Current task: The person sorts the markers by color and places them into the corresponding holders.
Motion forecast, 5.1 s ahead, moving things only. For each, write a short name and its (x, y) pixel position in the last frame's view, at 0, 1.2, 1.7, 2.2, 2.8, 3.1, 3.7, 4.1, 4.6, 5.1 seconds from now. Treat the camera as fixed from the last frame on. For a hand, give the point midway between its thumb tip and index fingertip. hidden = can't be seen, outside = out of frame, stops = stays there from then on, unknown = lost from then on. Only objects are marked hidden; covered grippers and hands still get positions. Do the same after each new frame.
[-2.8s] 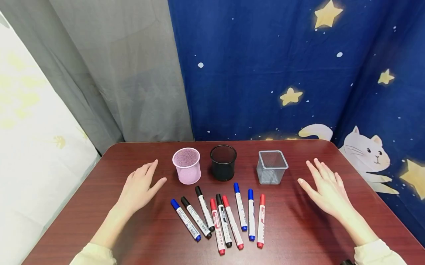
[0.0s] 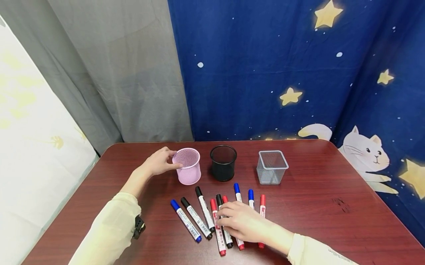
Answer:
red-capped white marker: (218, 228) (215, 229) (215, 230) (215, 230) (216, 227) (215, 223) (212, 208) (210, 195) (204, 173) (201, 159)
right hand: (216, 228) (212, 233) (213, 235) (212, 233) (209, 230) (208, 228) (205, 212) (205, 197) (197, 172) (192, 157)

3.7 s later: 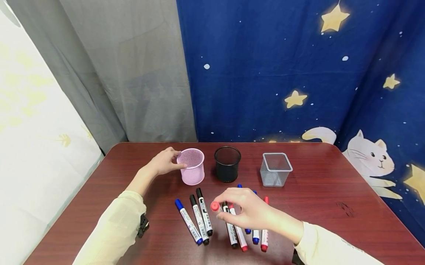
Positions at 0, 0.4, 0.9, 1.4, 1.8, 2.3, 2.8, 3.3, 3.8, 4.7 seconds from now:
red-capped white marker: (216, 208) (215, 196) (209, 173) (206, 160) (200, 148) (196, 141) (195, 139) (194, 143) (194, 147) (189, 162)
right hand: (211, 212) (211, 197) (203, 172) (198, 157) (193, 145) (189, 136) (189, 134) (187, 138) (188, 143) (195, 144)

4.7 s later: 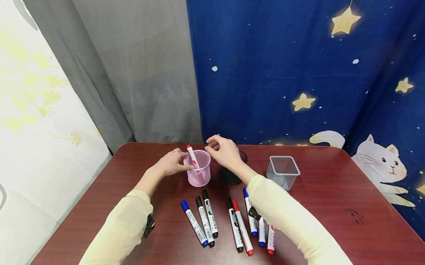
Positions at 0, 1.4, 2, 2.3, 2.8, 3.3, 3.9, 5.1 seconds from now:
red-capped white marker: (242, 227) (242, 227) (242, 227) (241, 227) (240, 228) (239, 229) (240, 223) (241, 189)
right hand: (202, 146) (233, 202) (239, 226) (238, 228) (237, 230) (236, 232) (233, 223) (235, 193)

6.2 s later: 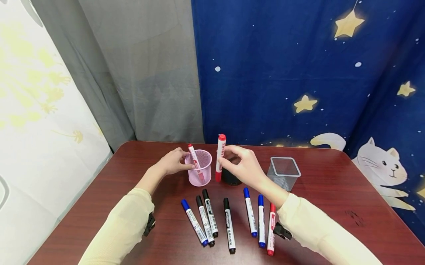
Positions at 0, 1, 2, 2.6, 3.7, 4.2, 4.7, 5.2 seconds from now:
red-capped white marker: (220, 158) (205, 146) (202, 147) (203, 160) stops
right hand: (215, 157) (199, 143) (196, 144) (201, 145) (212, 154) (218, 168) (224, 179) (231, 189)

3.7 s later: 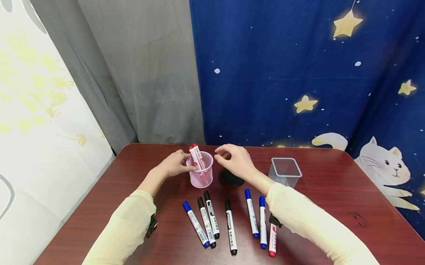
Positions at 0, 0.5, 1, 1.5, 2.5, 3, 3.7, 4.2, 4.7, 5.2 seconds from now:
right hand: (212, 155) (218, 168) (224, 180) (232, 190) (260, 223) (269, 231) stops

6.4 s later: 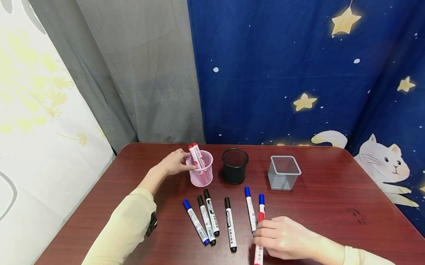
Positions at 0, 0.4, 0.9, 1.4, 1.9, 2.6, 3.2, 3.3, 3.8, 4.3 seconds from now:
red-capped white marker: (260, 243) (251, 249) (242, 248) (242, 240) (237, 222) (231, 184) (220, 164) (219, 161) (213, 148) (208, 144)
right hand: (255, 245) (247, 248) (236, 247) (233, 243) (230, 225) (225, 186) (214, 163) (213, 161) (207, 148) (202, 142)

